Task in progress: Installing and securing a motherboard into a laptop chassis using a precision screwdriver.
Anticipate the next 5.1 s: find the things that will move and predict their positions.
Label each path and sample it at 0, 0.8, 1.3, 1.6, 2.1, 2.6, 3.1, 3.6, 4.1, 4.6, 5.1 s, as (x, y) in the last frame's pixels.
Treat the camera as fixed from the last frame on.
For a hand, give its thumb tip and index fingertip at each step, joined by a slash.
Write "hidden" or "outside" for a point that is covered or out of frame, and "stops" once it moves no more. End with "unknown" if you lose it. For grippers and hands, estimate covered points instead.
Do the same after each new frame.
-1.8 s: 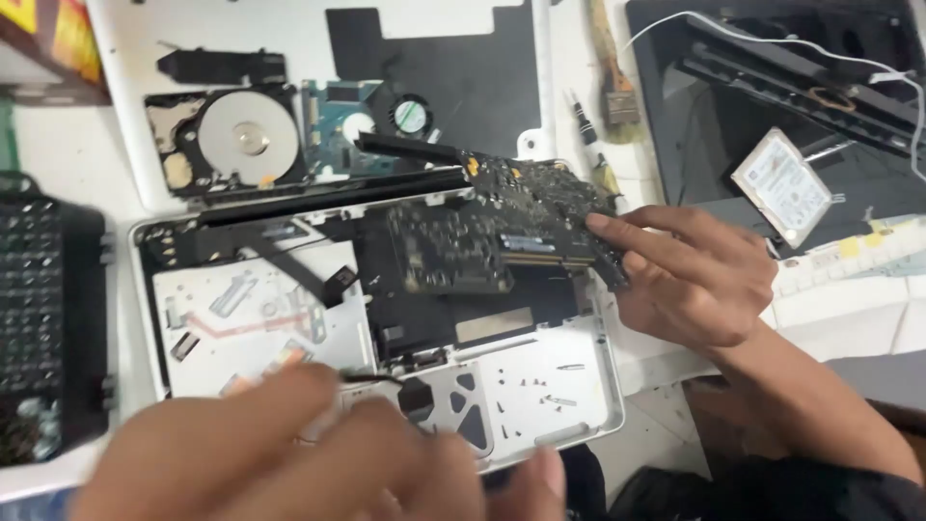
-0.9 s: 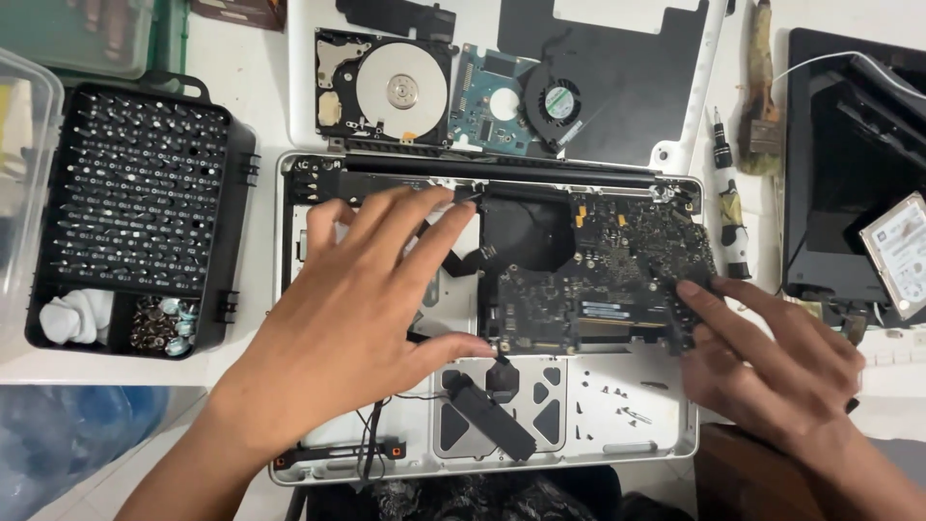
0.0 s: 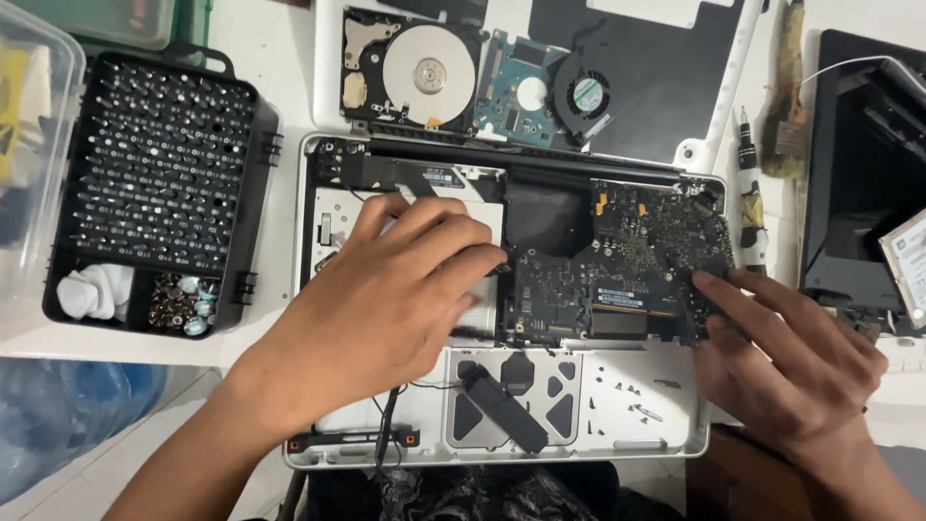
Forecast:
black laptop motherboard: (625, 265) (613, 264) (622, 265) (623, 262) (617, 265) (614, 269) (614, 272) (614, 271) (616, 272) (617, 278) (614, 286)
black laptop ribbon cable: (411, 188) (411, 193) (427, 207) (430, 203) (436, 211) (446, 217) (449, 221) (448, 221) (449, 220) (456, 225) (453, 229)
left hand: (471, 301)/(492, 265) (508, 345)/(478, 285) (490, 331)/(476, 321) (471, 335)/(492, 316) (507, 331)/(494, 307) (516, 349)/(480, 329) (518, 337)/(483, 325) (514, 337)/(485, 324) (509, 341)/(485, 320) (490, 335)/(480, 340) (481, 338)/(488, 331)
right hand: (734, 316)/(714, 336) (677, 314)/(668, 309) (696, 308)/(685, 297) (697, 302)/(681, 299) (666, 318)/(661, 305) (647, 342)/(662, 315) (543, 370)/(559, 347) (549, 379)/(543, 359) (561, 409)/(539, 383) (553, 409)/(539, 384) (555, 424)/(536, 391)

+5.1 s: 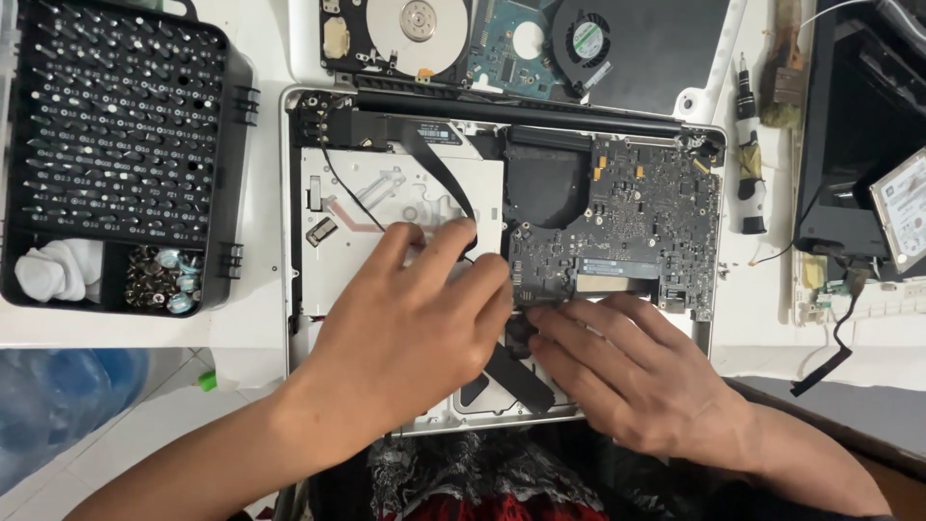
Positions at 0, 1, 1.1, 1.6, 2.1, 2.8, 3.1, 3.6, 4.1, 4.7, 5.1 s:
black laptop motherboard: (615, 232) (607, 229) (608, 230) (608, 221) (610, 223) (608, 226) (605, 226) (607, 217) (617, 228) (632, 228) (644, 232)
black laptop ribbon cable: (446, 177) (446, 180) (447, 180) (448, 175) (446, 174) (442, 176) (439, 175) (445, 174) (450, 172) (458, 161) (478, 165)
left hand: (479, 294)/(485, 286) (508, 318)/(483, 282) (509, 319)/(485, 280) (464, 288)/(487, 276) (468, 289)/(483, 286) (465, 295)/(479, 290) (462, 292)/(472, 291) (472, 291)/(487, 286) (519, 312)/(504, 250) (533, 311)/(519, 214) (556, 313)/(537, 234)
right hand: (559, 375)/(538, 344) (566, 313)/(553, 251) (569, 311)/(561, 251) (580, 305)/(594, 275) (559, 321)/(559, 312) (565, 311)/(517, 303) (556, 325)/(533, 316) (645, 286)/(667, 249) (673, 319)/(720, 274) (684, 318)/(729, 279) (692, 315)/(734, 275)

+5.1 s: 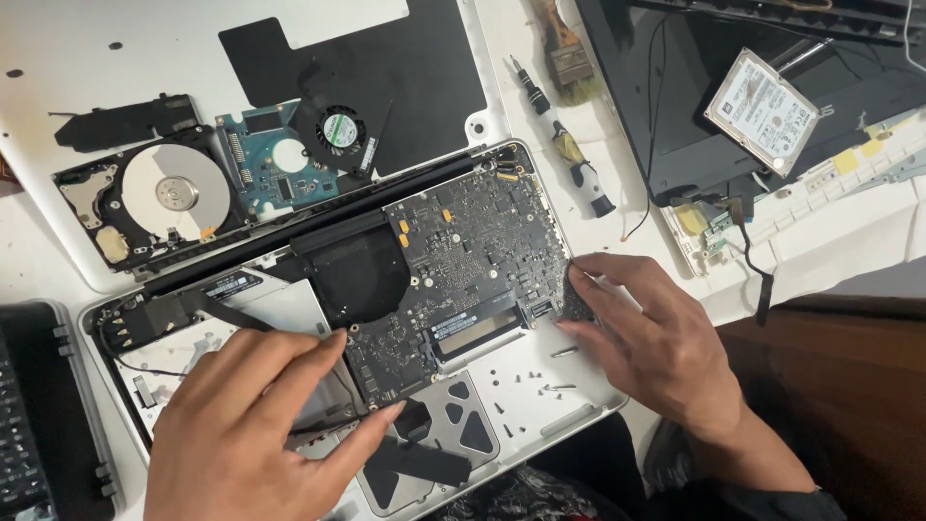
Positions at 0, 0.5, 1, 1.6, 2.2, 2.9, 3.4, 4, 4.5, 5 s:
black laptop ribbon cable: (243, 318) (247, 320) (258, 319) (261, 320) (260, 322) (262, 321) (248, 312) (233, 304) (230, 310) (230, 311)
left hand: (395, 405)/(342, 343) (404, 417)/(340, 352) (406, 428)/(346, 353) (398, 434)/(339, 343) (408, 443)/(337, 352) (414, 436)/(344, 354) (403, 421)/(350, 329) (404, 413)/(344, 325) (404, 408)/(343, 333) (406, 403)/(341, 329)
right hand: (559, 331)/(572, 281) (559, 332)/(573, 280) (555, 330)/(574, 283) (575, 329)/(577, 283) (561, 337)/(576, 288) (558, 332)/(581, 283) (564, 318)/(580, 283) (553, 313)/(552, 304) (574, 300)/(548, 303) (475, 405)/(463, 378)

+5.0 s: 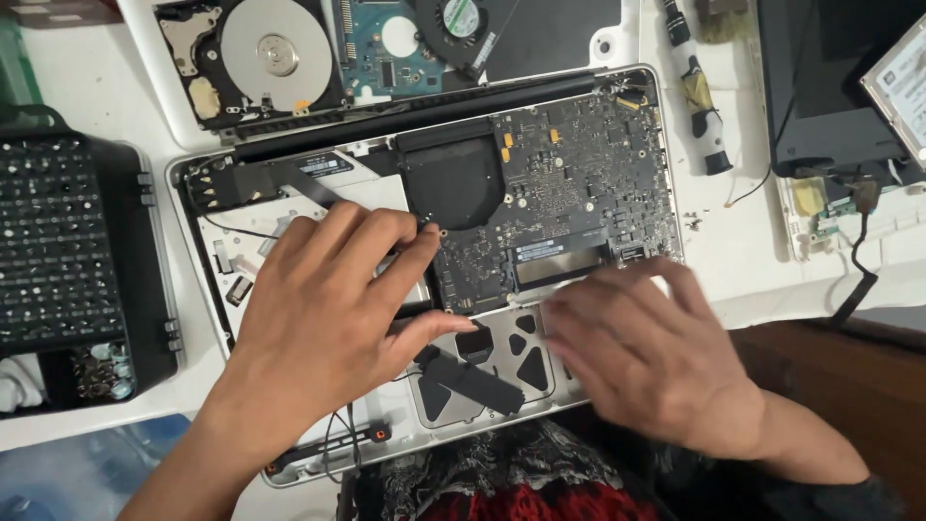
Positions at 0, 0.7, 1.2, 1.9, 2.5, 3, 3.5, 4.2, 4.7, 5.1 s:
precision screwdriver with taped handle: (694, 84) (694, 84) (694, 84) (655, 211) (615, 338) (630, 338) (580, 317) (581, 312) (580, 316) (581, 320)
left hand: (475, 326)/(426, 236) (470, 329)/(424, 237) (466, 331)/(425, 237) (468, 333)/(422, 237) (469, 333)/(422, 241) (474, 336)/(426, 243) (472, 338)/(425, 240) (440, 322)/(422, 241) (440, 332)/(425, 243) (434, 348)/(419, 288)
right hand: (541, 343)/(541, 313) (475, 464)/(507, 444) (511, 414)/(534, 416) (739, 253)/(732, 264) (639, 366)/(615, 326) (664, 369)/(641, 339) (614, 338)/(582, 310) (623, 313)/(589, 315) (632, 312)/(585, 324) (628, 321)/(587, 327)

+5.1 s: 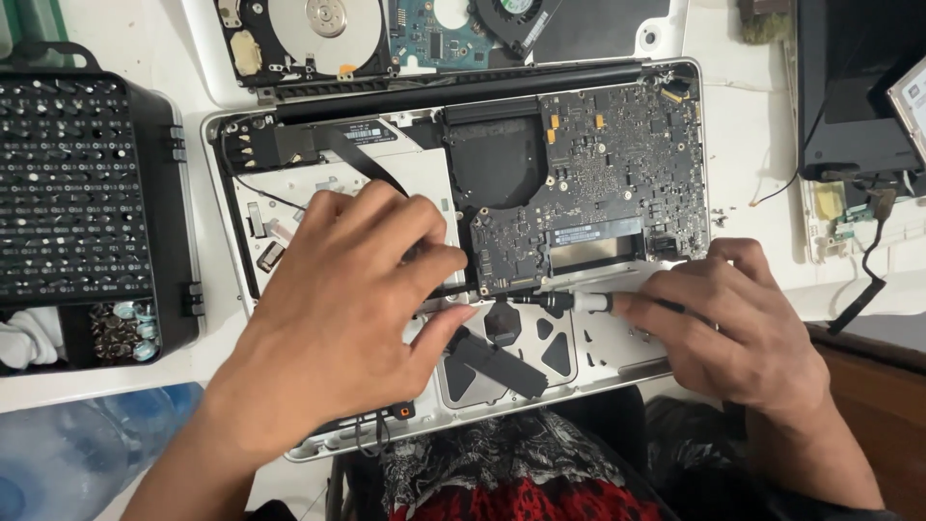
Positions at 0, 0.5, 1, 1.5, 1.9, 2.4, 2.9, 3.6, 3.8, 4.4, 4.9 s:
precision screwdriver with taped handle: (615, 302) (614, 300) (614, 306) (619, 311) (635, 309) (671, 313) (664, 335) (634, 308) (629, 305) (665, 307) (636, 303)
left hand: (475, 320)/(461, 260) (437, 358)/(450, 350) (445, 292)/(462, 293) (461, 279)/(460, 282) (456, 284)/(460, 284) (438, 275)/(464, 277) (446, 272)/(466, 276) (447, 270)/(467, 274) (410, 278)/(481, 259) (466, 281)/(469, 266) (419, 291)/(483, 265)
right hand: (664, 305)/(624, 308) (651, 303)/(624, 303) (669, 297)/(623, 297) (680, 304)/(629, 295) (670, 310)/(648, 291) (753, 317)/(689, 301) (710, 343)/(679, 323) (686, 318)/(643, 294) (677, 314)/(637, 290) (718, 310)/(677, 293) (686, 305)/(643, 289)

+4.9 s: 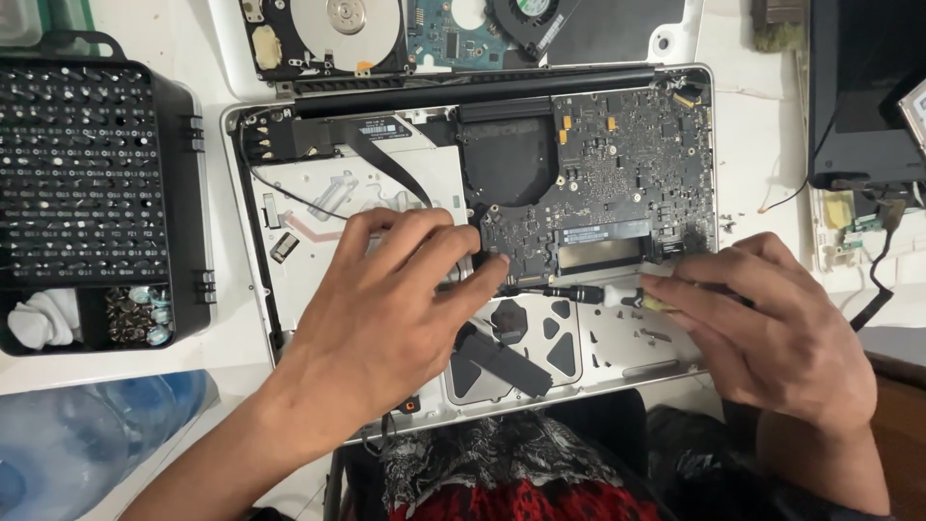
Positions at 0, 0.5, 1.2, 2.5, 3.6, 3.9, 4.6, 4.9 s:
black laptop motherboard: (596, 195) (601, 198) (642, 190) (683, 173) (625, 180) (639, 167) stops
precision screwdriver with taped handle: (644, 300) (645, 301) (812, 313) (808, 247) (790, 218) (782, 204) (782, 192) (782, 192)
left hand: (428, 282)/(493, 258) (495, 310)/(507, 262) (638, 273)/(597, 223) (667, 266)/(710, 193) (595, 277)/(644, 236) (624, 246)/(627, 159) (605, 245)/(604, 148) (601, 247)/(609, 175)
right hand: (693, 305)/(650, 288) (684, 309)/(653, 294) (808, 327)/(817, 302) (811, 274)/(803, 251) (805, 243)/(811, 231) (784, 230)/(798, 226) (695, 257)/(740, 212) (680, 267)/(722, 223)

